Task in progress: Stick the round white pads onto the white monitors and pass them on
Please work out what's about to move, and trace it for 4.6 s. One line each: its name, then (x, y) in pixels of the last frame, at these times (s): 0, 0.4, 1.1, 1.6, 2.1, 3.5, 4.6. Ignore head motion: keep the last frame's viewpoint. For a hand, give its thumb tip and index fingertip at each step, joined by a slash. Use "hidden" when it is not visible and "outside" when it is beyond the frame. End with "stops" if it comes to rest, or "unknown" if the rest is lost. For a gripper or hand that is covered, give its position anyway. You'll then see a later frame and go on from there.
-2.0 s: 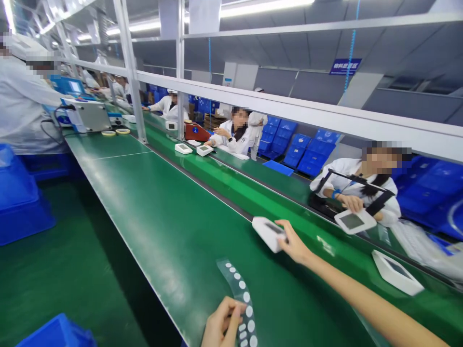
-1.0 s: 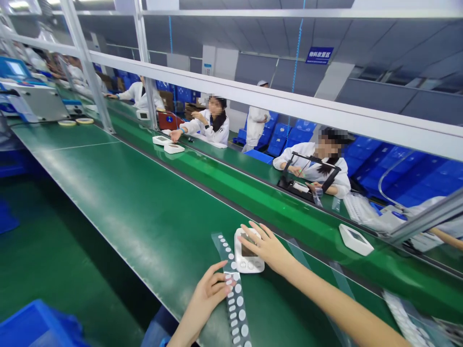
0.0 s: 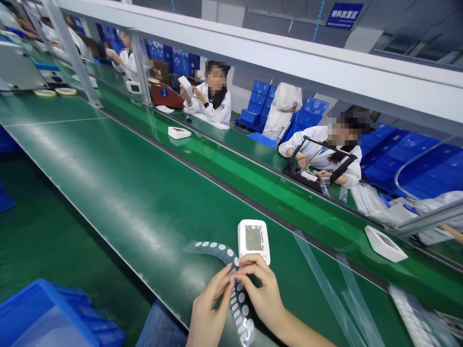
clear strip of white pads: (235, 278) (222, 275) stops
left hand: (231, 285)/(232, 266) (216, 273)/(219, 256) (215, 270)/(216, 256) (215, 271)/(216, 256) (216, 271)/(216, 256) stops
right hand: (240, 272)/(237, 277) (245, 275)/(242, 281) (250, 256)/(253, 262) (250, 257)/(253, 261) (251, 257)/(254, 260) (250, 252)/(255, 251) (253, 256)/(253, 254)

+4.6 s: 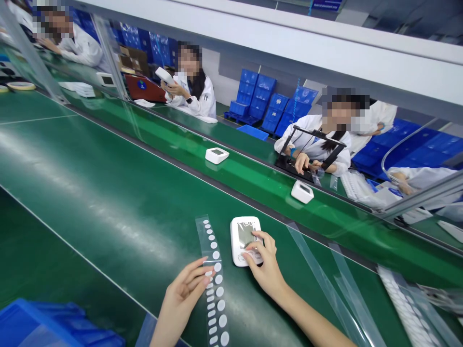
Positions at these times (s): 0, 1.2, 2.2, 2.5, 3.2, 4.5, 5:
clear strip of white pads: (215, 278) (215, 275) (227, 283) (232, 281) (225, 278) (224, 271) (224, 266)
white monitor: (247, 241) (247, 241) (247, 241) (247, 241) (247, 241) (240, 212) (276, 169)
left hand: (209, 276)/(207, 260) (208, 275)/(207, 261) (224, 284)/(220, 264) (230, 290)/(224, 270) (218, 280)/(213, 261) (218, 276)/(217, 279) (219, 272)/(220, 275)
right hand: (246, 254)/(246, 253) (248, 254)/(246, 255) (231, 281)/(225, 282) (236, 285)/(230, 290) (259, 251)/(259, 259) (258, 204)/(249, 207) (270, 171)/(283, 166)

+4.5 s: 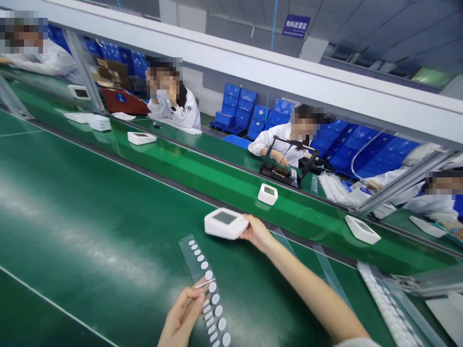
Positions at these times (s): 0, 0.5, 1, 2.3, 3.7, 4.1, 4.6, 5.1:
clear strip of white pads: (210, 288) (209, 283) (207, 288) (199, 292) (193, 292) (194, 293) (197, 292) (214, 287)
white monitor: (226, 224) (260, 177) (266, 181) (266, 181) hidden hidden hidden hidden
white monitor: (268, 194) (268, 194) (276, 208) (229, 250) stops
left hand: (203, 295)/(203, 298) (204, 291)/(206, 293) (205, 298)/(206, 281) (192, 295)/(191, 276) (187, 293)/(186, 276) (187, 293)/(187, 275) (192, 292)/(190, 279) (215, 299)/(209, 280)
right hand: (243, 214)/(235, 217) (254, 179)/(266, 173) (273, 212)/(282, 196) (207, 303)/(201, 312) (227, 268)/(230, 271) (227, 270)/(230, 265) (227, 266)/(230, 264) (219, 292)/(214, 296)

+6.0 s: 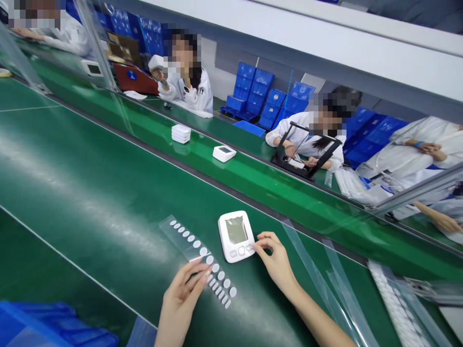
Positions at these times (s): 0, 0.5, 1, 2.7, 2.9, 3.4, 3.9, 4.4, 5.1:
clear strip of white pads: (205, 262) (205, 261) (205, 261) (216, 264) (217, 264) (214, 260) (214, 263) (209, 259) (189, 258)
white monitor: (237, 236) (237, 236) (237, 236) (283, 167) (289, 170) stops
white monitor: (224, 153) (224, 153) (224, 153) (224, 153) (258, 168) (256, 180) (243, 233) stops
left hand: (205, 274)/(199, 259) (206, 274)/(201, 259) (206, 275)/(200, 260) (215, 271)/(217, 264) (216, 271)/(218, 264) (213, 270)/(215, 258) (216, 275)/(214, 258) (211, 273)/(210, 258) (191, 270)/(193, 266)
right hand: (254, 243)/(253, 249) (251, 243)/(251, 249) (251, 244)/(255, 242) (280, 166)/(287, 164) (262, 164)/(274, 165) (258, 184)/(268, 175) (249, 223)/(231, 222) (218, 270)/(213, 276) (244, 246)/(244, 251)

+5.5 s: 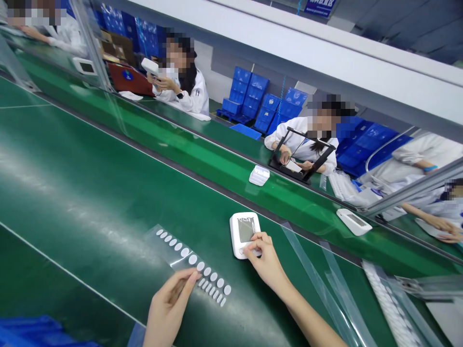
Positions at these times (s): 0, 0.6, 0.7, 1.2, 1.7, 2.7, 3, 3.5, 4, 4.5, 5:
clear strip of white pads: (192, 263) (192, 263) (192, 263) (192, 263) (192, 263) (195, 266) (206, 269) (208, 269) (208, 271) (197, 266) (197, 266)
left hand: (198, 277)/(197, 274) (198, 276)/(197, 274) (198, 276)/(197, 274) (198, 276)/(198, 275) (198, 276)/(198, 274) (199, 276)/(199, 273) (212, 278)/(212, 273) (222, 280)/(220, 278) (215, 282)/(208, 275) (203, 277)/(198, 270) (202, 278)/(198, 271)
right hand: (245, 249)/(247, 255) (244, 248)/(245, 253) (244, 248)/(245, 253) (244, 248)/(245, 253) (243, 248)/(244, 252) (245, 246)/(245, 247) (245, 256)/(241, 259) (233, 286)/(229, 289) (234, 299)/(228, 302) (260, 244)/(260, 250) (260, 245)/(261, 253)

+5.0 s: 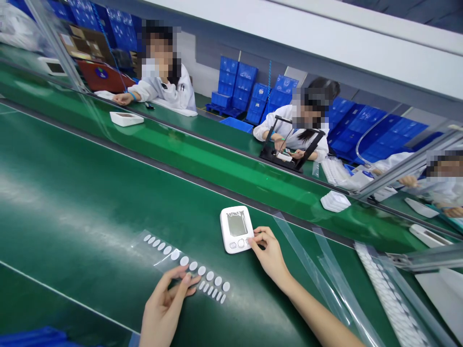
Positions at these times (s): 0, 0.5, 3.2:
right hand: (249, 238)/(251, 246) (250, 238)/(253, 237) (215, 252)/(208, 235)

